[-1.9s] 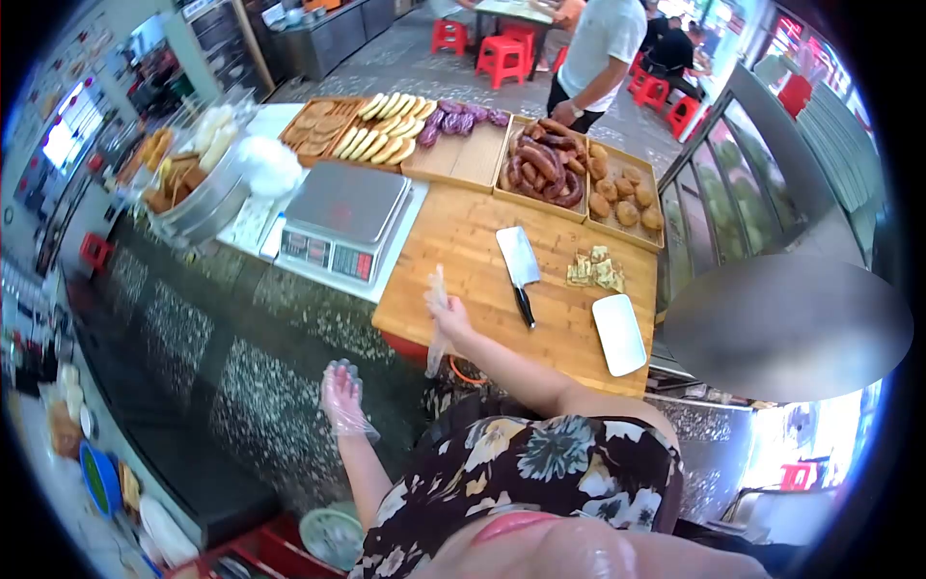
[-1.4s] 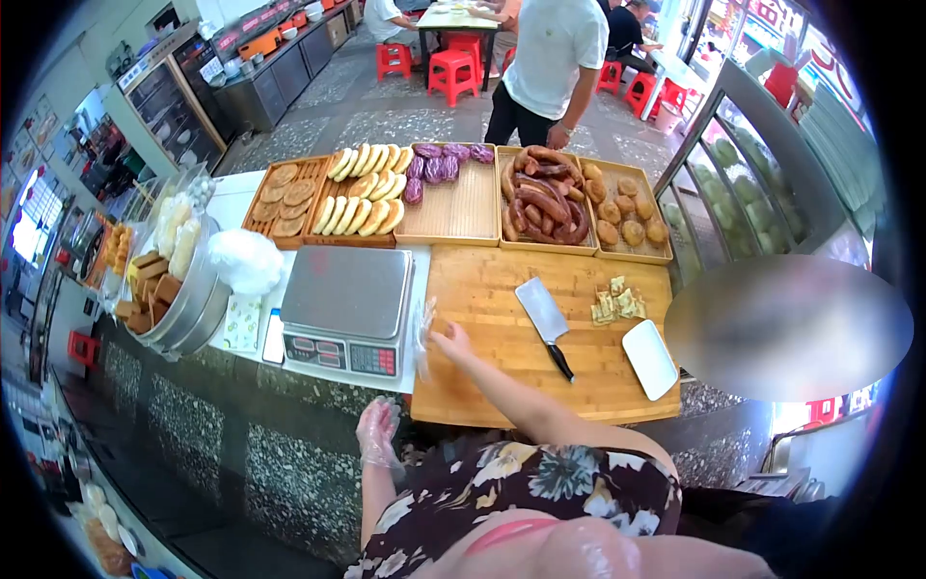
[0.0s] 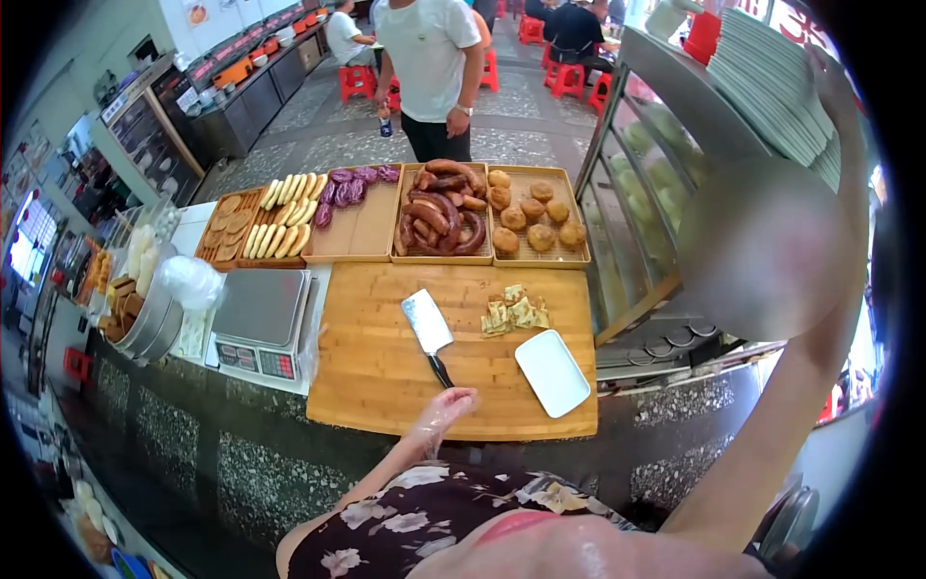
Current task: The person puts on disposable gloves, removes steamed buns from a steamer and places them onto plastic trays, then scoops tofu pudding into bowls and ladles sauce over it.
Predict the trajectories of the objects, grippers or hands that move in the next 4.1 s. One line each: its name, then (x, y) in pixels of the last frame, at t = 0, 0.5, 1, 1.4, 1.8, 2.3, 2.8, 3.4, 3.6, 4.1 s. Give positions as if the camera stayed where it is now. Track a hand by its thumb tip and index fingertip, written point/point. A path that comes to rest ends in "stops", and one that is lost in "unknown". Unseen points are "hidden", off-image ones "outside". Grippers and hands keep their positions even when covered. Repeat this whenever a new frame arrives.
white rectangular plastic tray: hidden hidden (627, 260) (595, 383) (677, 407) (677, 363) (654, 386) (647, 388) (650, 388) (641, 392)
metal steamer drawer: hidden hidden hidden hidden hidden (715, 384) (715, 384) (715, 384) (715, 384) (677, 373)
left hand: (469, 399)/(473, 392) (456, 382)/(460, 377) (473, 323)/(502, 319) (557, 384)/(559, 368) (648, 433)/(643, 409) (607, 473)/(602, 455) (598, 482)/(590, 466) (596, 475)/(593, 461) (592, 476)/(586, 461) (604, 472)/(597, 457)

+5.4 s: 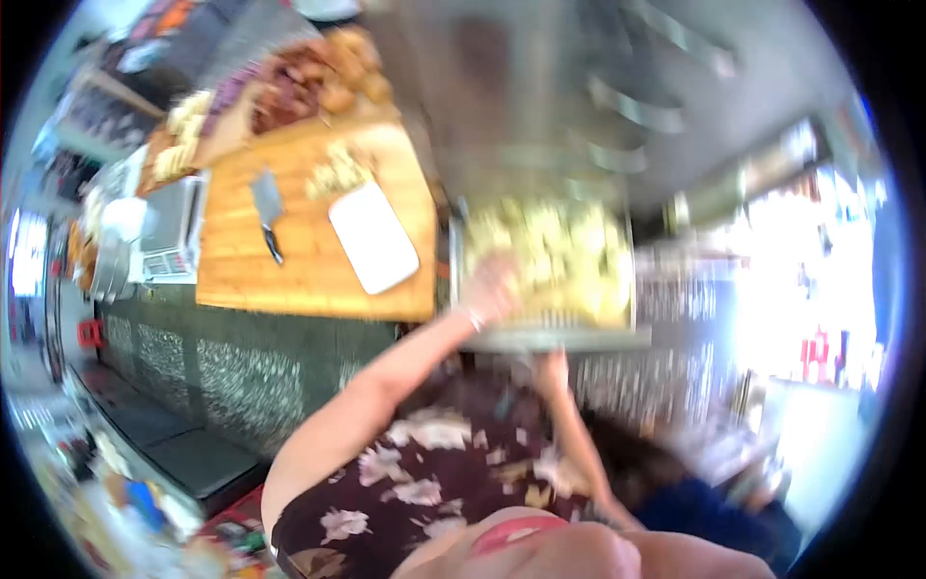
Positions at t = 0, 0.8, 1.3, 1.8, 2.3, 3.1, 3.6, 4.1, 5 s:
white rectangular plastic tray: hidden (561, 345) (560, 320) (564, 321) (568, 327) (577, 322) (575, 313) (552, 294) (266, 227)
white pleated steamed bun: hidden (526, 334) (553, 301) (555, 299) (564, 305) (578, 296) (582, 286) hidden hidden
white pleated steamed bun: hidden hidden (491, 237) (541, 244) (592, 334) (599, 336) (599, 324) hidden hidden
white pleated steamed bun: hidden (511, 273) (511, 273) (511, 273) (514, 274) (569, 312) (559, 301) hidden hidden
white pleated steamed bun: hidden hidden hidden hidden (499, 257) (499, 257) (494, 240) (587, 312) hidden
left hand: (516, 292)/(518, 259) (519, 349)/(532, 325) (497, 251)/(491, 210) (548, 262)/(545, 235) (515, 276)/(531, 264) (551, 320)/(564, 282) (501, 239)/(492, 231) (563, 356)/(585, 342) (278, 244)/(271, 218)
right hand: (530, 360)/(530, 342) (592, 344)/(582, 340) (613, 331)/(598, 329) (624, 337)/(600, 333) (625, 350)/(603, 341) (622, 356)/(608, 341) (625, 349)/(612, 336) (603, 337)/(584, 327) (305, 226)/(304, 234)

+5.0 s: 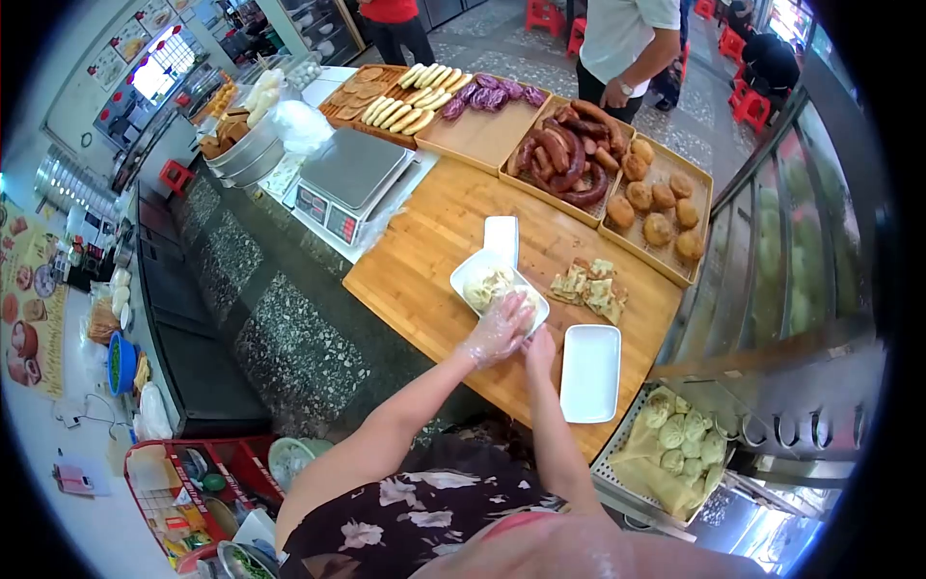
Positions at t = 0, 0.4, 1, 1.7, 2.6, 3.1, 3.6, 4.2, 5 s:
white rectangular plastic tray: (590, 372) (582, 366) (656, 491) (672, 494) (669, 505) (668, 516) (666, 515) (675, 508) (582, 379)
white pleated steamed bun: hidden hidden (674, 429) (671, 457) (676, 477) (677, 494) (681, 490) (688, 480) (642, 394)
white pleated steamed bun: hidden hidden hidden hidden (681, 528) (667, 530) (665, 534) (676, 521) (640, 443)
white pleated steamed bun: hidden hidden hidden hidden hidden hidden (665, 519) (675, 507) (632, 420)
white pleated steamed bun: hidden hidden hidden hidden (682, 432) (682, 432) (682, 432) (701, 505) hidden
left hand: (520, 335)/(533, 308) (544, 326)/(548, 309) (683, 445)/(695, 432) (683, 483)/(699, 460) (680, 538)/(704, 535) (722, 487)/(725, 478) (691, 479)/(706, 467) (694, 518)/(718, 503) (598, 437)/(624, 425)
right hand: (542, 325)/(529, 326) (595, 413)/(612, 421) (665, 532)/(661, 528) (692, 525)/(684, 519) (690, 540)/(683, 530) (685, 551)/(679, 540) (679, 552)/(675, 541) (693, 543)/(688, 532) (619, 418)/(610, 408)

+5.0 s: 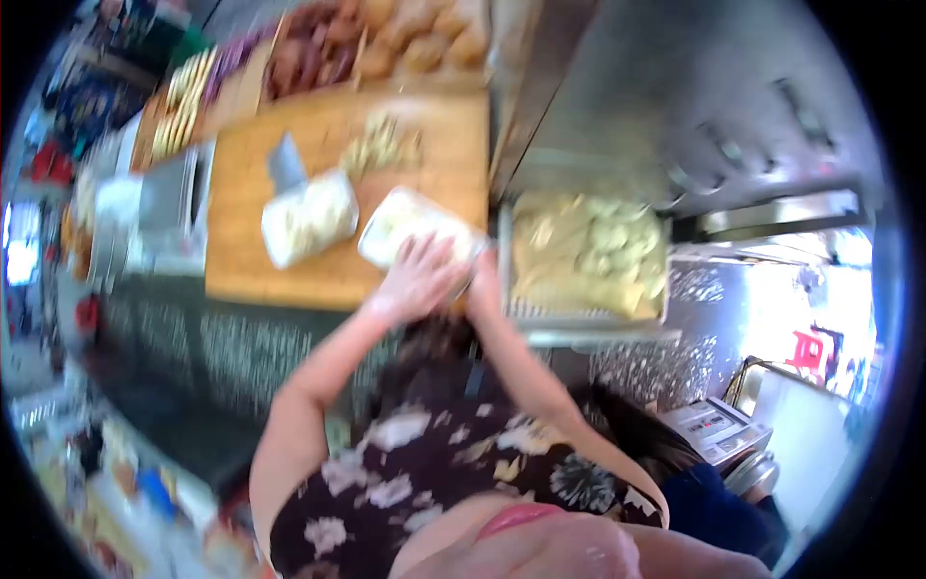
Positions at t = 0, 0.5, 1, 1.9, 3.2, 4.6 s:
white rectangular plastic tray: (310, 219) (310, 219) (310, 219) (310, 219) (310, 219) (362, 246)
white rectangular plastic tray: (420, 236) (411, 210) (424, 207) stops
white rectangular plastic tray: hidden hidden hidden (642, 328) (641, 355) (324, 153)
white pleated steamed bun: (498, 215) (402, 177) stops
white pleated steamed bun: (531, 265) (436, 220) (439, 219) (439, 219) (439, 219) hidden
white pleated steamed bun: (497, 248) (397, 203) (405, 200) (405, 200) (405, 200) hidden
white pleated steamed bun: hidden hidden hidden hidden (635, 339) (309, 159)
white pleated steamed bun: (657, 278) (657, 278) (657, 278) (657, 278) (658, 276) (337, 149)
left hand: (444, 288)/(464, 262) (406, 256)/(428, 248) (435, 282)/(437, 257) (609, 311)/(612, 297) (650, 287)/(662, 268) (336, 276)/(344, 261)

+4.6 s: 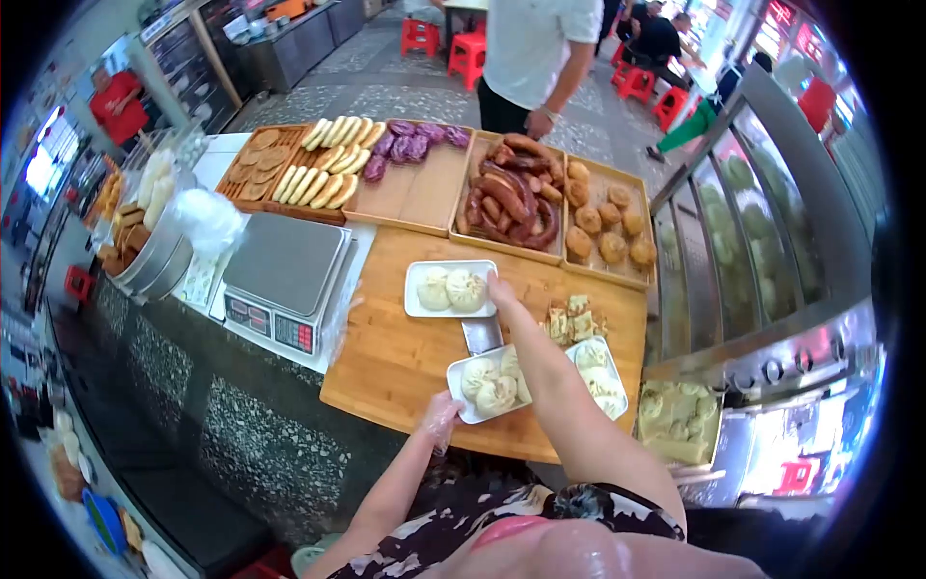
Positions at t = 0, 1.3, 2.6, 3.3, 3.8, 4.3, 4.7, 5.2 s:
white rectangular plastic tray: (495, 384) (299, 363) (183, 153) (204, 172) (198, 168) stops
white rectangular plastic tray: (596, 379) (596, 379) (596, 379) (596, 379) (596, 379) (596, 379) (524, 361) (432, 265)
white rectangular plastic tray: (450, 288) (384, 274) (320, 211) (272, 187) (239, 167) (278, 192) (296, 196) (293, 144)
white pleated steamed bun: (590, 356) (590, 356) (590, 356) (590, 356) (590, 356) (590, 356) (550, 367) (485, 335)
white pleated steamed bun: (528, 353) (528, 353) (528, 353) (528, 353) (528, 353) (528, 353) (524, 365) (430, 267)
white pleated steamed bun: (537, 384) (537, 384) (537, 384) (537, 384) (537, 384) (537, 384) (541, 387) (466, 249)
white pleated steamed bun: (434, 288) (368, 274) (329, 202) (286, 183) (245, 164) (266, 186) (280, 198) (282, 151)
white pleated steamed bun: (466, 289) (397, 272) (330, 223) (273, 198) (241, 174) (283, 194) (303, 193) (303, 138)
left hand: (465, 404)/(472, 393) (289, 409)/(291, 387) (180, 172)/(186, 168) (210, 179)/(214, 179) (219, 139)/(229, 152) (244, 179)/(250, 185) (257, 204)/(263, 208) (261, 160)/(269, 158)
right hand: (491, 263)/(487, 273) (459, 302)/(464, 295) (328, 238)/(327, 237) (263, 205)/(263, 206) (250, 188)/(251, 187) (447, 327)/(443, 325) (505, 354)/(508, 355) (429, 325)/(433, 319)

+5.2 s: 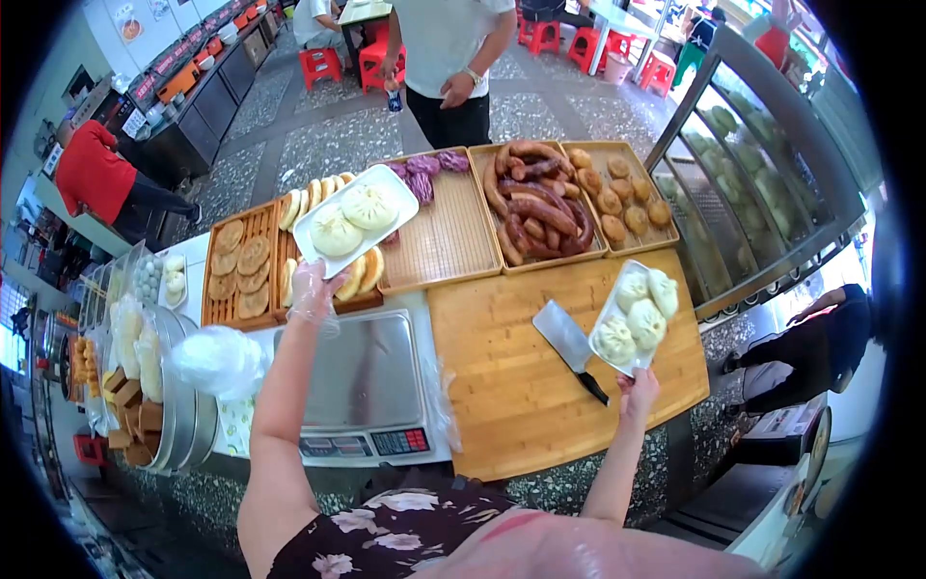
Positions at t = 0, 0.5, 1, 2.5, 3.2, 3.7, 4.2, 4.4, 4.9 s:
clear disposable plastic glove: (447, 410) (447, 410) (447, 410) (447, 410) (447, 410) (447, 410) (447, 410) (447, 410) (436, 352)
white rectangular plastic tray: (632, 317) (420, 159) (387, 128) (340, 81) (340, 81) hidden hidden hidden hidden
white rectangular plastic tray: (354, 219) (327, 174) (303, 191) (319, 155) (316, 119) (315, 112) hidden hidden hidden
white pleated steamed bun: (615, 340) (398, 181) (372, 146) (330, 88) (330, 88) hidden hidden hidden hidden
white pleated steamed bun: (634, 291) (431, 138) (402, 114) hidden hidden hidden hidden hidden hidden
white pleated steamed bun: (645, 323) (411, 153) (378, 123) (329, 78) (329, 78) hidden hidden hidden hidden
white pleated steamed bun: (663, 292) (424, 120) (385, 99) (346, 63) (346, 63) hidden hidden hidden hidden
white pleated steamed bun: (336, 232) (318, 185) (297, 201) (311, 163) (309, 127) (310, 115) hidden hidden hidden
white pleated steamed bun: (369, 206) (338, 159) (314, 175) (331, 139) (329, 102) (330, 97) hidden hidden hidden
left hand: (322, 259)/(328, 250) (306, 204)/(310, 193) (284, 221)/(289, 210) (298, 183)/(306, 172) (298, 141)/(306, 137) (317, 126)/(316, 112) (284, 248)/(290, 231) (255, 405)/(258, 396) (320, 450)/(319, 441)
right hand: (636, 369)/(634, 361) (461, 208)/(456, 200) (433, 163)/(427, 161) (443, 265)/(438, 271) (437, 320)/(446, 314) (440, 318)/(447, 313) (434, 321)/(443, 319) (444, 353)/(455, 342) (437, 359)/(442, 360)

